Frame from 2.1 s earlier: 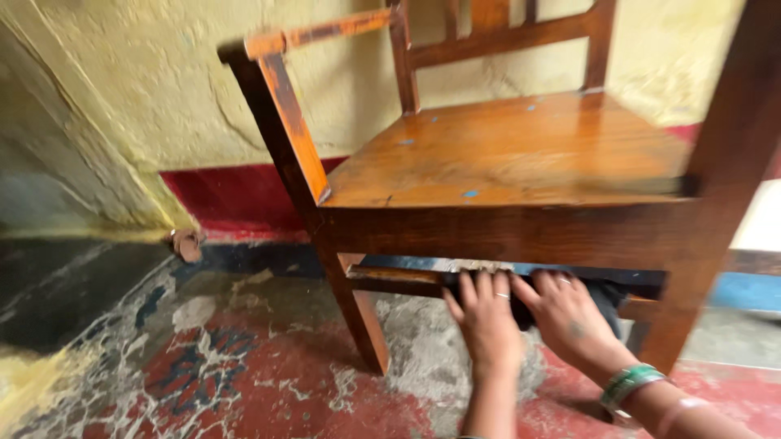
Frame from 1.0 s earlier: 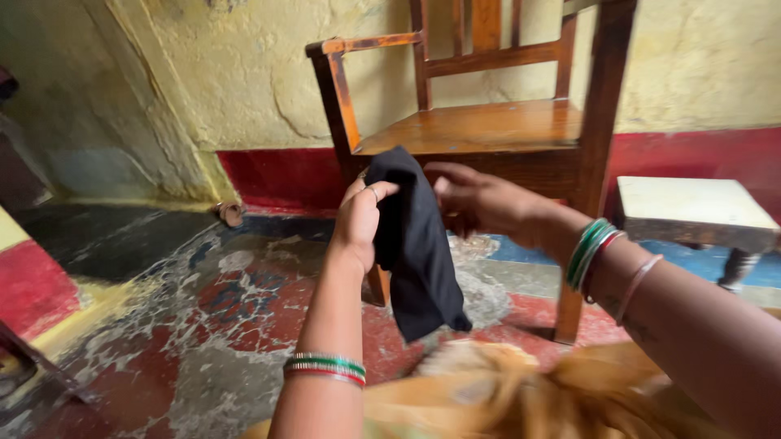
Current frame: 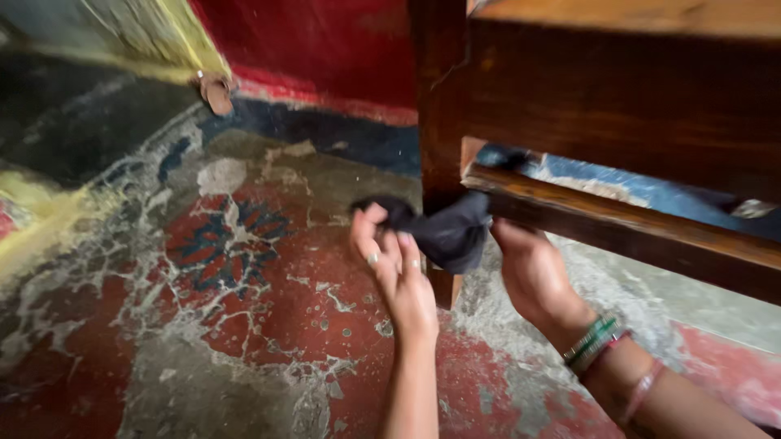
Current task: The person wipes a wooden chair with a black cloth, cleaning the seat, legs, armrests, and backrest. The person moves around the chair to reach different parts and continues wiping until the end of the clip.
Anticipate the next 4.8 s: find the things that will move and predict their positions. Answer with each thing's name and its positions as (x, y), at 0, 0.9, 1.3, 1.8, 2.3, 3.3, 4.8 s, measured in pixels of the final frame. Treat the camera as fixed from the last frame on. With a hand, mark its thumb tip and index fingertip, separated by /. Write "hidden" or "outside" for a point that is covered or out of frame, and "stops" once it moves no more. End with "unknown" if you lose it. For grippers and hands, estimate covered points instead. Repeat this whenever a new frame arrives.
black cloth: (437, 232) (450, 248) (445, 299) (444, 281) (452, 228) (442, 250) (455, 258)
left hand: (404, 239)/(385, 214) (443, 258)/(420, 233) (441, 295)/(431, 269) (425, 278)/(420, 260) (432, 239)/(418, 215) (427, 243)/(420, 223) (443, 258)/(424, 232)
right hand: (503, 218)/(493, 206) (498, 230)/(481, 208) (478, 270)/(450, 265) (481, 263)/(458, 246) (475, 219)/(460, 225) (462, 242)/(479, 213) (487, 250)/(475, 230)

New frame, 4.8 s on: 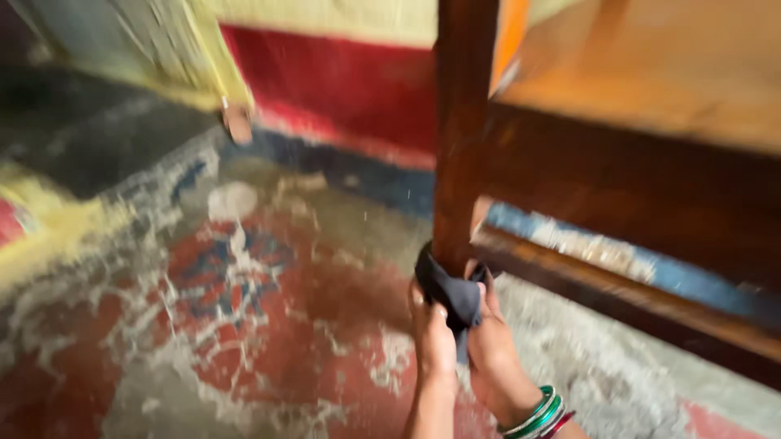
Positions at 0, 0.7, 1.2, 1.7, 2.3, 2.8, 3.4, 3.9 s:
black cloth: (453, 294) outside outside outside outside outside outside (702, 112)
left hand: (441, 293)/(426, 266) outside outside (376, 60)/(387, 48) outside/(385, 13) outside outside (595, 41)/(566, 36)
right hand: (483, 291)/(474, 270) outside outside (455, 21)/outside outside outside outside outside

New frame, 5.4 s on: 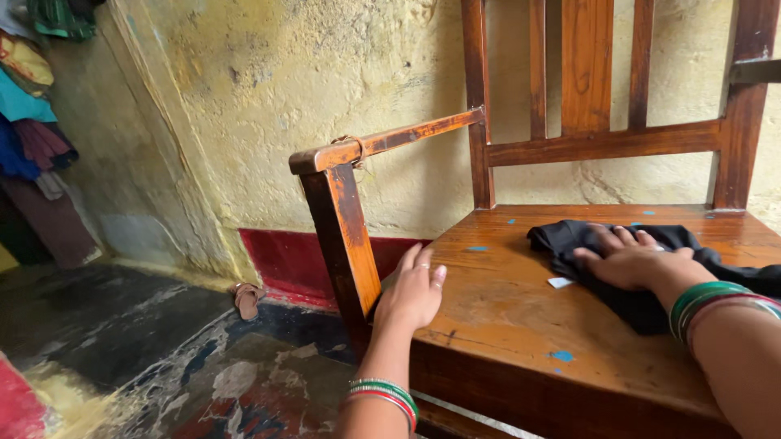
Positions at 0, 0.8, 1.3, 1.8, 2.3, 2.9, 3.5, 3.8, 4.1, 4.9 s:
black cloth: (635, 268) (566, 268) (567, 277) (618, 248) (514, 294) (600, 294) (468, 259) (471, 280) (478, 278) (453, 275)
left hand: (435, 260)/(419, 247) (437, 245)/(410, 243) (452, 262)/(424, 257) (447, 251)/(421, 254) (436, 234)/(418, 234) (541, 246)/(539, 239) (479, 256)/(437, 242) (487, 274)/(433, 253) (498, 271)/(439, 252) (470, 270)/(412, 256)
right hand: (577, 253)/(596, 226) (494, 251)/(504, 232) (497, 271)/(500, 248) (540, 241)/(552, 220) (441, 298)/(434, 275) (540, 229)/(537, 219) (532, 229)/(535, 228) (525, 237)/(526, 235) (514, 238)/(513, 235) (484, 263)/(481, 252)

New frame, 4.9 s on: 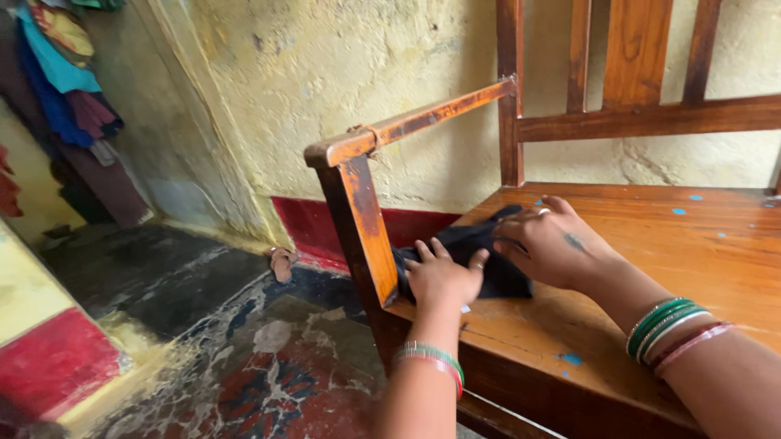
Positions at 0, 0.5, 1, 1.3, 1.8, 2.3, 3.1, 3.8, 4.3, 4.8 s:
black cloth: (470, 259) (487, 291) (489, 282) (498, 269) (490, 325) (579, 332) (471, 314) (484, 327) (650, 377) (662, 371)
left hand: (487, 254)/(429, 236) (497, 287)/(448, 249) (489, 277)/(456, 237) (479, 268)/(463, 232) (482, 322)/(461, 279) (583, 387)/(578, 280) (478, 389)/(478, 274) (489, 407)/(493, 278) outside/(647, 338) outside/(682, 361)
right hand: (501, 250)/(499, 237) (482, 267)/(467, 243) (484, 267)/(480, 240) (479, 261)/(478, 236) (472, 338)/(476, 282) (612, 426)/(591, 285) (501, 396)/(482, 281) (509, 416)/(498, 283) (687, 419)/(671, 336) (719, 409)/(705, 359)

